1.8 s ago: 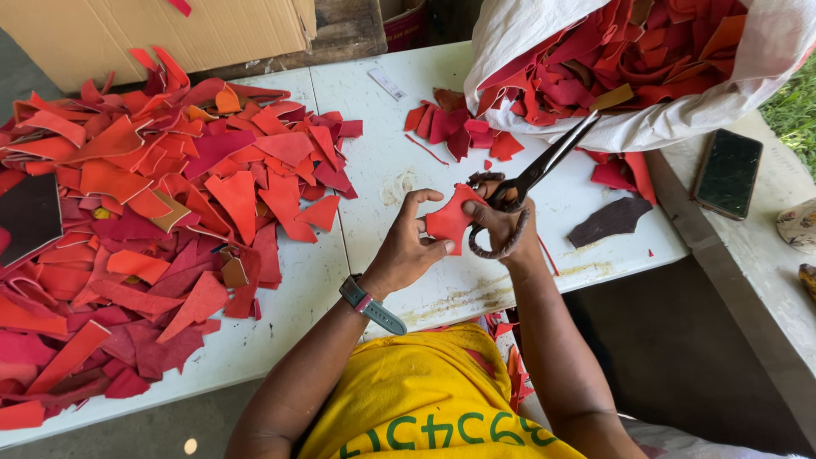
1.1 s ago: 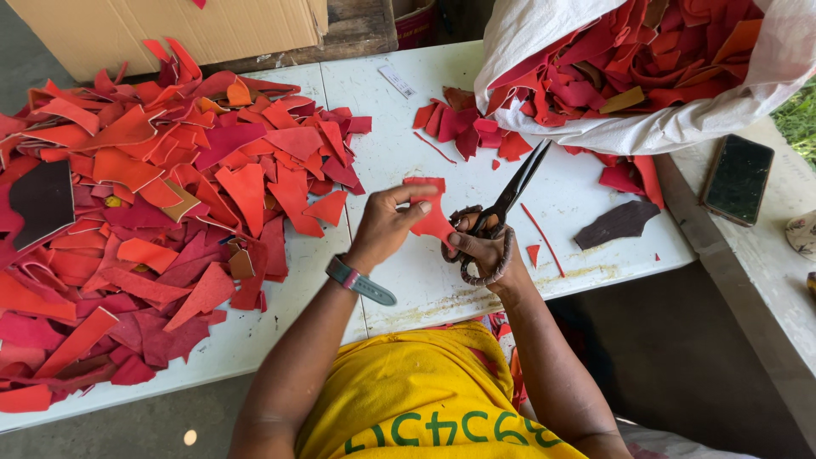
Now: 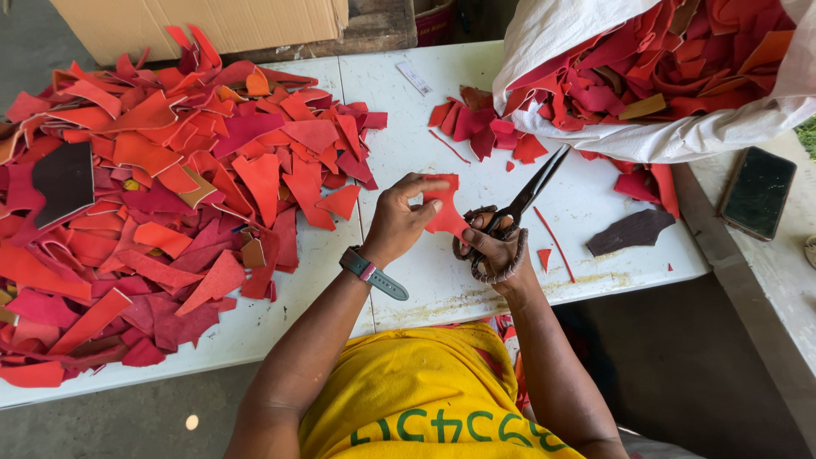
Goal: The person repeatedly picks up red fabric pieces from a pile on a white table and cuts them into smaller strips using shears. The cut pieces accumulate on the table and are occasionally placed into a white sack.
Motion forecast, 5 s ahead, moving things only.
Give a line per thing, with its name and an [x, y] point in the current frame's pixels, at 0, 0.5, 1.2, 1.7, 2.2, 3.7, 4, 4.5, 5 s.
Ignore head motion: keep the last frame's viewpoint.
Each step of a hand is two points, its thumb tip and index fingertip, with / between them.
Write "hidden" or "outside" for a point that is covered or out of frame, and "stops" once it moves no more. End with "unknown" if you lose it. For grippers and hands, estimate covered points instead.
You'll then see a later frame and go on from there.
large metal shears: [514, 210] [459, 266] [462, 240] [464, 234] [465, 235] [465, 222] [499, 210] [642, 129] [579, 129]
orange-red angular fabric piece: [444, 205] [415, 132] [441, 162] [447, 184] [449, 182] hidden hidden hidden hidden
white sack of fabric scraps: [657, 74] [657, 74] [657, 74] [657, 74] [657, 74] [657, 74] [657, 74] [694, 26] [690, 34]
small bunch of red offcuts: [482, 126] [482, 126] [482, 126] [482, 126] [482, 126] [482, 126] [482, 126] [482, 126] [503, 133]
left hand: [436, 205]/[445, 189] [419, 154]/[413, 114] [449, 186]/[450, 137] [454, 207]/[456, 161] [454, 185]/[457, 156] [277, 114]/[230, 63] [299, 146]/[261, 102] [386, 148]/[375, 131] [493, 163]/[468, 103]
right hand: [465, 232]/[475, 224] [450, 290]/[446, 287] [445, 252]/[447, 261] [446, 247]/[448, 254] [446, 253]/[442, 252] [444, 234]/[454, 245] [473, 226]/[482, 231] [627, 161]/[644, 151] [605, 155]/[599, 143]

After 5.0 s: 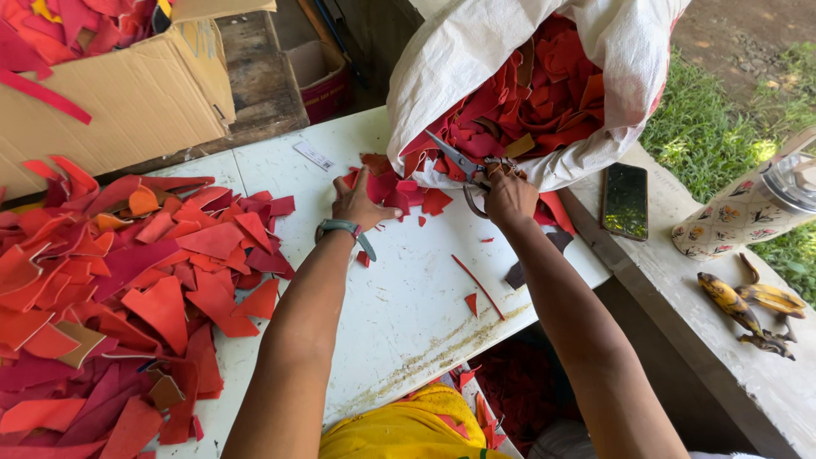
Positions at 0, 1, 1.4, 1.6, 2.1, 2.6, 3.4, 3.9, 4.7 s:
large metal shears: [469, 170] [441, 178] [442, 198] [446, 200] [509, 227] [499, 231] [487, 233] [462, 278] [473, 302]
white sack of fabric scraps: [529, 83] [509, 100] [502, 110] [507, 110] [511, 117] stops
small bunch of red offcuts: [398, 191] [441, 235] [435, 247] [439, 258] [434, 267] [434, 267] [434, 267] hidden hidden
handful of red fabric scraps: hidden hidden hidden hidden hidden [495, 106] [418, 231] [263, 438] [263, 438]
crimson tapered fabric piece: hidden [402, 146] [402, 146] [402, 146] [402, 146] [402, 146] [402, 146] [402, 146] [324, 246]
left hand: [398, 218]/[361, 166] [454, 272]/[448, 260] [451, 283]/[457, 252] [435, 288]/[423, 277] [456, 172]/[431, 112] [477, 139]/[458, 78] [406, 246]/[423, 229] [344, 358]/[348, 299] [319, 270]/[319, 265]
right hand: [497, 189]/[490, 179] [450, 194]/[456, 188] [443, 214]/[457, 202] [450, 218]/[459, 207] [478, 233]/[484, 238] [477, 240]/[483, 242] [467, 250]/[469, 248] [437, 293]/[448, 292] [442, 305]/[454, 324]

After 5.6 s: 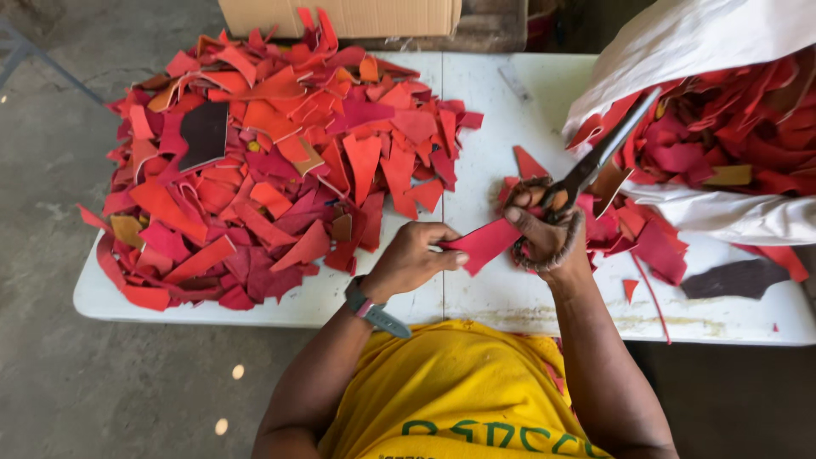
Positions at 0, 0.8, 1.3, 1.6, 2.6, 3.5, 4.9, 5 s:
large metal shears: [574, 181] [527, 200] [521, 200] [501, 210] [514, 206] [518, 202] [492, 251] [491, 248]
crimson tapered fabric piece: [485, 242] [458, 198] [452, 192] [434, 166] [463, 189] [469, 191] [462, 155] [463, 154]
left hand: [467, 257]/[464, 242] [465, 210]/[466, 166] [458, 203]/[458, 156] [439, 178]/[442, 121] [463, 172]/[459, 151] [467, 185]/[478, 167] [468, 175]/[476, 106] [470, 175]/[476, 105]
right hand: [511, 213]/[524, 200] [474, 238]/[479, 230] [472, 230]/[479, 221] [474, 226]/[475, 239] [470, 232]/[473, 241] [470, 225]/[473, 229] [475, 264]/[477, 271] [475, 262]/[480, 275]

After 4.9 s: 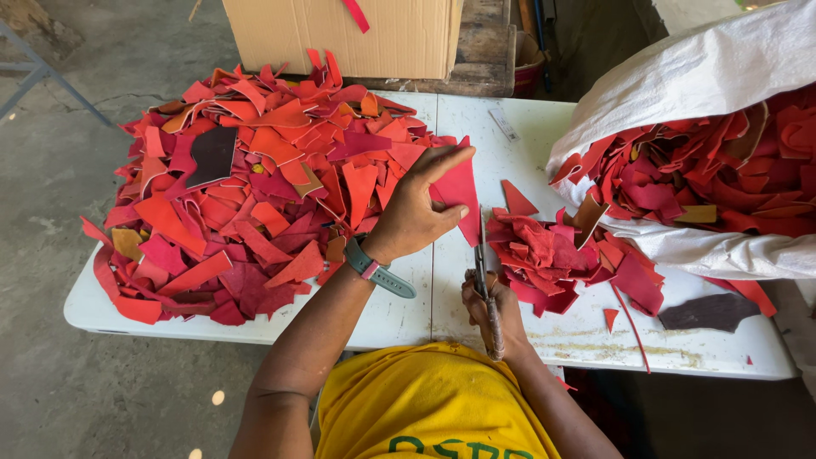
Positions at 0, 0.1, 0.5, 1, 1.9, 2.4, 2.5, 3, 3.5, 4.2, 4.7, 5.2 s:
large metal shears: [482, 280] [481, 278] [485, 273] [482, 282] [500, 271] [499, 278] [500, 275] [504, 274] [578, 265] [592, 259] [586, 257] [554, 261]
crimson tapered fabric piece: [459, 189] [460, 188] [469, 209] [471, 216] [490, 257] [487, 260] [486, 261] [315, 109] [319, 102] stops
orange-red triangular fabric piece: [516, 200] [516, 200] [516, 200] [516, 200] [516, 200] [516, 200] [516, 200] [516, 200] [516, 200] [515, 197] [515, 195] [487, 200]
left hand: [463, 207]/[473, 146] [465, 207]/[473, 146] [472, 226]/[484, 166] [464, 200]/[472, 172] [490, 230]/[492, 218] [489, 229]/[489, 222] [487, 233]/[487, 225] [303, 112]/[293, 92] [464, 270]/[467, 245] [524, 197]/[544, 183] [505, 196]/[506, 190] [467, 199]/[472, 165]
right hand: [466, 292]/[467, 299] [466, 290]/[470, 303] [470, 294]/[468, 294] [464, 288]/[465, 297] [473, 289]/[473, 292] [475, 287]/[476, 294] [476, 287]/[478, 296] [483, 285]/[483, 304] [549, 273]/[540, 284] [568, 267]/[558, 282] [561, 266]/[555, 281] [529, 269]/[528, 287]

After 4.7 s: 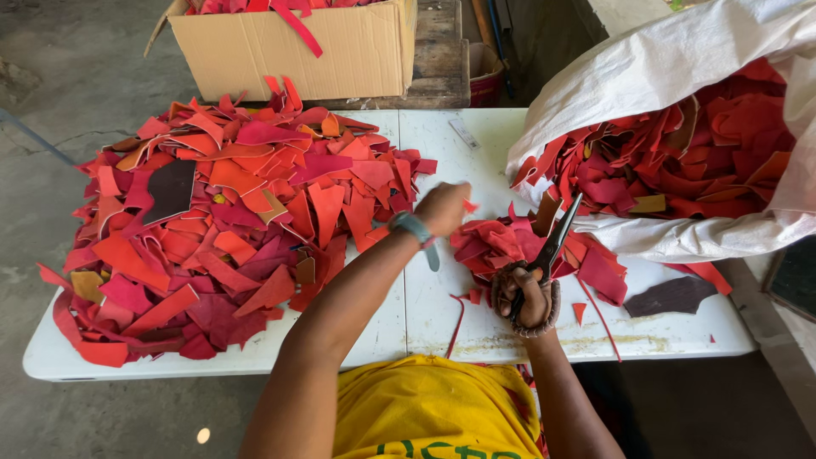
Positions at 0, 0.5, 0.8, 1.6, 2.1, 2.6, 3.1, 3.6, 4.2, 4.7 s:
large metal shears: [544, 261] [513, 268] [506, 265] [465, 277] [455, 281] [457, 282] [465, 284] [465, 288] [530, 284] [555, 300]
orange-red triangular fabric piece: [468, 207] [430, 216] [436, 225] [407, 207] [425, 211] [430, 237] [438, 258] [442, 260] [292, 161] hidden
left hand: [466, 207]/[467, 201] [422, 215]/[423, 181] [435, 225]/[430, 202] [420, 219]/[421, 194] [435, 228]/[435, 191] [441, 254]/[441, 217] [444, 257]/[447, 222] [450, 258]/[452, 230] [307, 173]/[292, 151] [530, 250]/[539, 235]
right hand: [522, 272]/[517, 287] [490, 278]/[491, 296] [475, 277]/[479, 289] [448, 295]/[448, 299] [440, 298]/[440, 296] [441, 301]/[440, 300] [440, 297]/[439, 306] [444, 299]/[448, 318] [504, 294]/[497, 314] [537, 304]/[524, 313]

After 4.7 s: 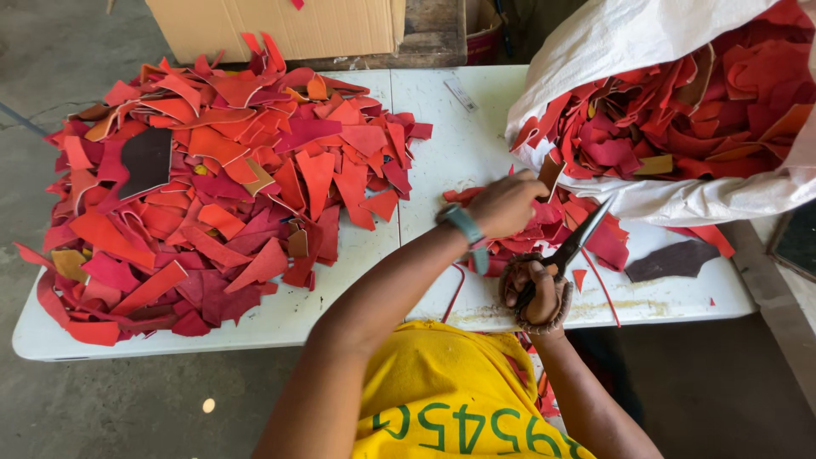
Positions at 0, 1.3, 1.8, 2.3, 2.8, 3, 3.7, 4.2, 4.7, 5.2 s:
large metal shears: [558, 261] [558, 239] [541, 196] [541, 200] [535, 203] [541, 200] [539, 201] [449, 276] [449, 249] [451, 250]
pink-red wavy fabric piece: hidden [462, 187] [488, 202] [474, 205] [448, 179] [441, 185] [430, 176] [386, 137] [411, 151] [414, 153]
left hand: [534, 211]/[543, 195] [454, 175]/[464, 161] [460, 221]/[469, 212] [443, 203]/[420, 176] [452, 209]/[453, 172] [441, 207]/[441, 165] [428, 200]/[425, 147] [395, 167]/[375, 104] [424, 192]/[413, 131] [425, 194]/[414, 135]
right hand: [539, 265]/[526, 275] [523, 248]/[516, 270] [495, 217]/[498, 210] [479, 217]/[488, 211] [477, 218]/[484, 224] [484, 217]/[498, 214] [482, 222]/[495, 220] [430, 297]/[440, 304] [436, 274]/[434, 269] [435, 270]/[442, 281]

